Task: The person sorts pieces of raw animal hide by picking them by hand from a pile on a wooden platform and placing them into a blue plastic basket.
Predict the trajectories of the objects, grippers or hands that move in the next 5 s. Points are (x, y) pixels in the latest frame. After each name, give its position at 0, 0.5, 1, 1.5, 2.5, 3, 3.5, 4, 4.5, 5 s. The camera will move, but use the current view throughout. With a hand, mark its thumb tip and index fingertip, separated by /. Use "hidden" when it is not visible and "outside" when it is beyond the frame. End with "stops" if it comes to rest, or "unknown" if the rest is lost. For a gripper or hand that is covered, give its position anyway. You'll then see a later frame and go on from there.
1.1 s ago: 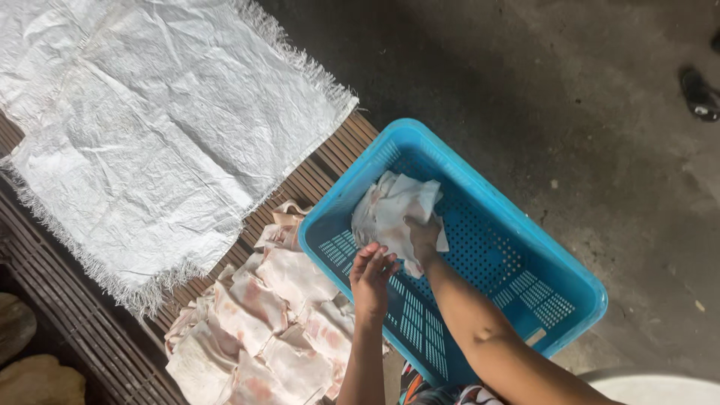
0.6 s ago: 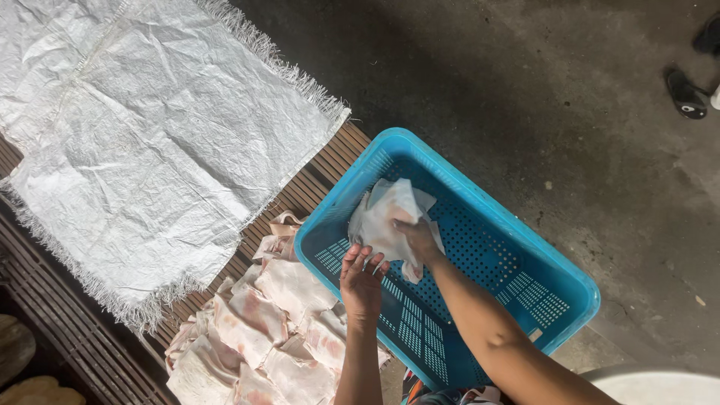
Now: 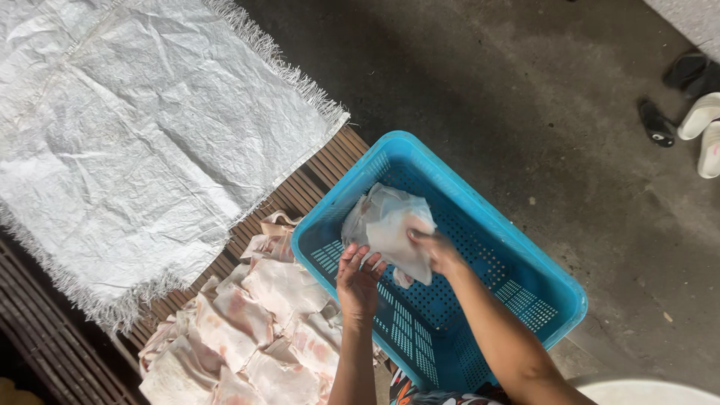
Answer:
stack of pale raw hide pieces: (401, 237) (387, 233) (277, 309) (305, 341) (305, 341) (305, 341) (305, 341) (305, 341) hidden hidden
stack of pale raw hide pieces: hidden (356, 223) (356, 223) (356, 223) (374, 217) (383, 216) (383, 219) (383, 250) (282, 332) (316, 335)
left hand: (356, 258)/(354, 246) (358, 259)/(338, 240) (250, 339)/(244, 323) (268, 300)/(265, 286) (355, 247)/(353, 236) (354, 247)/(354, 233) (343, 240)/(340, 227) (364, 271)/(364, 251) (264, 380)/(264, 351) (277, 331)/(282, 320)
right hand: (412, 235)/(406, 230) (394, 241)/(389, 236) (247, 336)/(248, 328) (318, 284)/(311, 278) (379, 224)/(385, 219) (380, 225)/(397, 226) (388, 213)/(389, 202) (393, 253)/(386, 234) (295, 355)/(299, 338) (290, 338)/(277, 320)

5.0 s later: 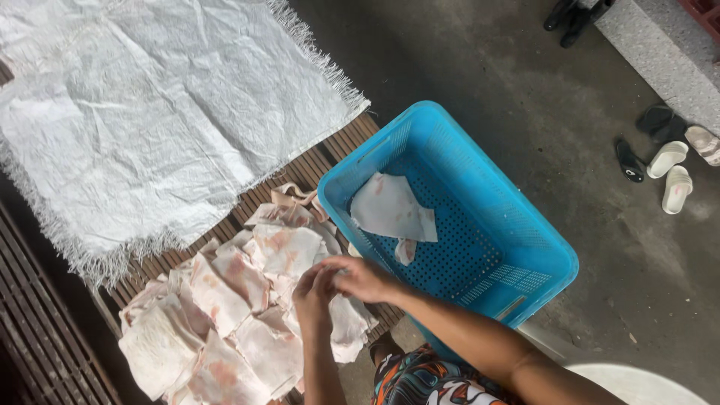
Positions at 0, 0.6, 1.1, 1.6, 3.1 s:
thin bunch of pale raw hide pieces: (389, 207) (396, 198) (392, 200) (408, 196) (408, 231)
left hand: (324, 273)/(326, 267) (396, 220)/(389, 217) (397, 220)/(391, 219) (387, 197)/(406, 194) (370, 222)/(365, 214)
right hand: (335, 281)/(322, 265) (406, 207)/(426, 197) (402, 208)/(410, 198) (421, 209)/(417, 210) (429, 230)/(419, 217)

